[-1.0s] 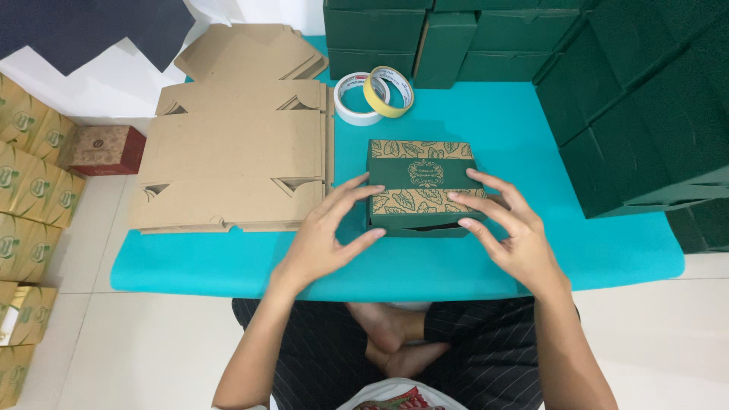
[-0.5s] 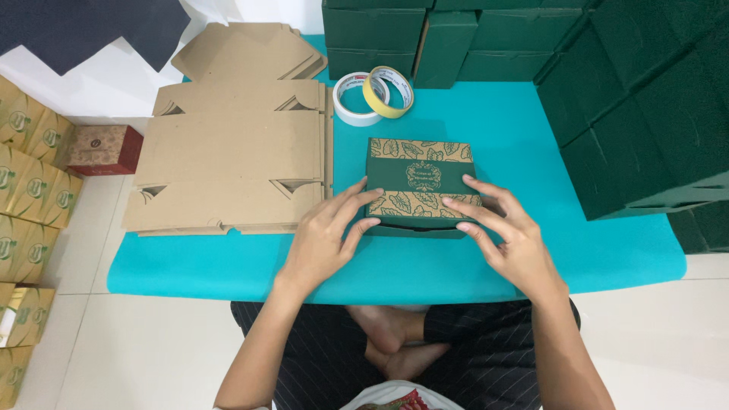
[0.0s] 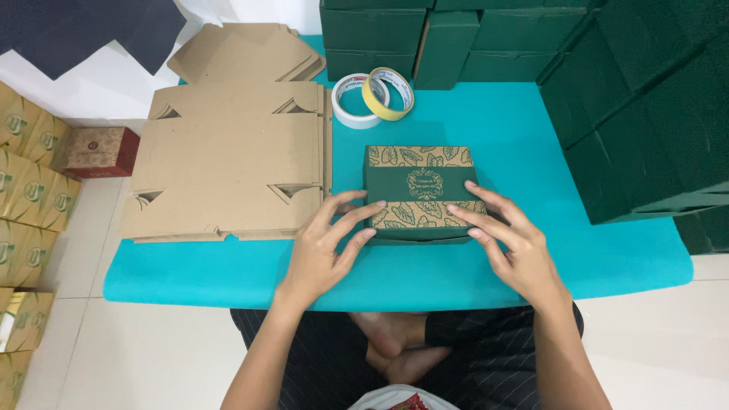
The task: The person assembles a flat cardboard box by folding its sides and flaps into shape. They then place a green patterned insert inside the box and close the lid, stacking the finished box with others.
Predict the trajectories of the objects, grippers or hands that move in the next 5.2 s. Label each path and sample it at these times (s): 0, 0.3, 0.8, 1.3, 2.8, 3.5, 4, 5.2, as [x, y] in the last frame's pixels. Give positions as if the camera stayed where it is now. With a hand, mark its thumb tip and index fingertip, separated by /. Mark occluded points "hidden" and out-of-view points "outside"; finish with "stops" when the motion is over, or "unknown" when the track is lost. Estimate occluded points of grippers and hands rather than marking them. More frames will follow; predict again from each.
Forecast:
left hand: [372, 229]/[382, 209] [370, 229]/[383, 209] [374, 236]/[381, 215] [414, 193]/[408, 152] [390, 252]/[357, 210] stops
right hand: [469, 227]/[448, 214] [464, 230]/[445, 215] [459, 234]/[442, 218] [415, 189]/[419, 155] [440, 242]/[467, 193] stops

